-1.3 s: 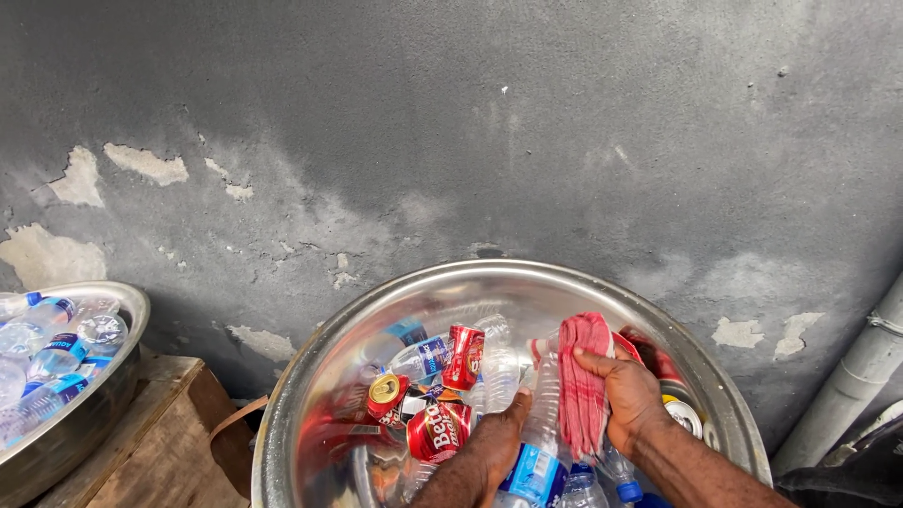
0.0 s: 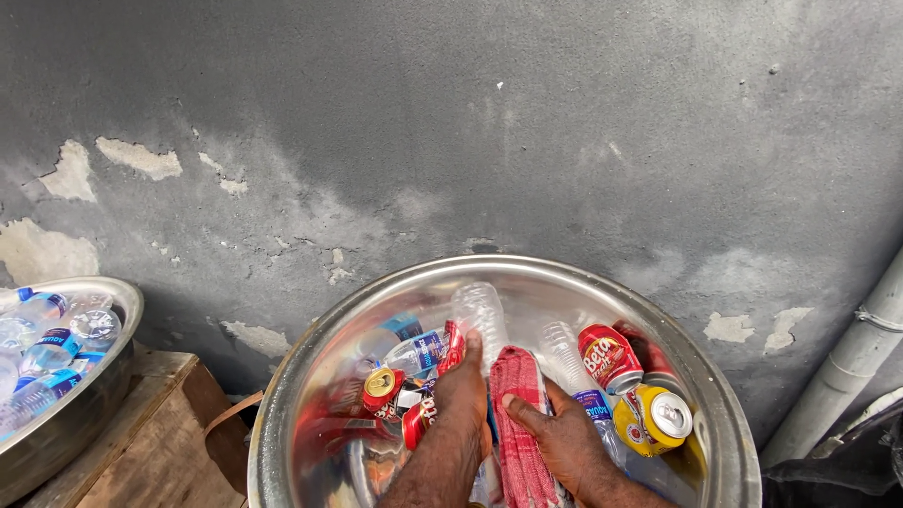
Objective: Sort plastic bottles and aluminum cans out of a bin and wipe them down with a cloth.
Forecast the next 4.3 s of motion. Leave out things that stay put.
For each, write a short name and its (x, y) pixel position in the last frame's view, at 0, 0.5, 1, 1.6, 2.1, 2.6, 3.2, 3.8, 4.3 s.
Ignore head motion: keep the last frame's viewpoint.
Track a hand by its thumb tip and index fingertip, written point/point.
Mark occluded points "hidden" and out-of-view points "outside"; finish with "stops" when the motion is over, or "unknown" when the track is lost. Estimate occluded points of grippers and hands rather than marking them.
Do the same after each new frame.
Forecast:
clear plastic bottle with blue label and cap: (487, 388) (468, 383) (452, 383) (455, 375) (454, 393) (439, 401) (485, 416) (582, 422) (675, 393)
red and white checked cloth: (519, 423) (527, 440) (501, 438) (503, 438) (547, 431) (521, 404) (544, 505) stops
left hand: (466, 334)/(472, 374) (437, 334)/(460, 360) (438, 341)/(456, 361) (444, 339)/(454, 364) (431, 355)/(441, 380) (402, 350)/(433, 370) (438, 362)/(486, 373) (490, 369)/(553, 374) (555, 330)/(625, 335)
right hand: (502, 399)/(516, 379) (518, 415)/(503, 417) (497, 473)/(507, 402) (491, 473)/(493, 408) (573, 391)/(540, 410) (546, 367)/(515, 380) (599, 362)/(547, 377) (628, 392)/(591, 380) (733, 373)/(686, 356)

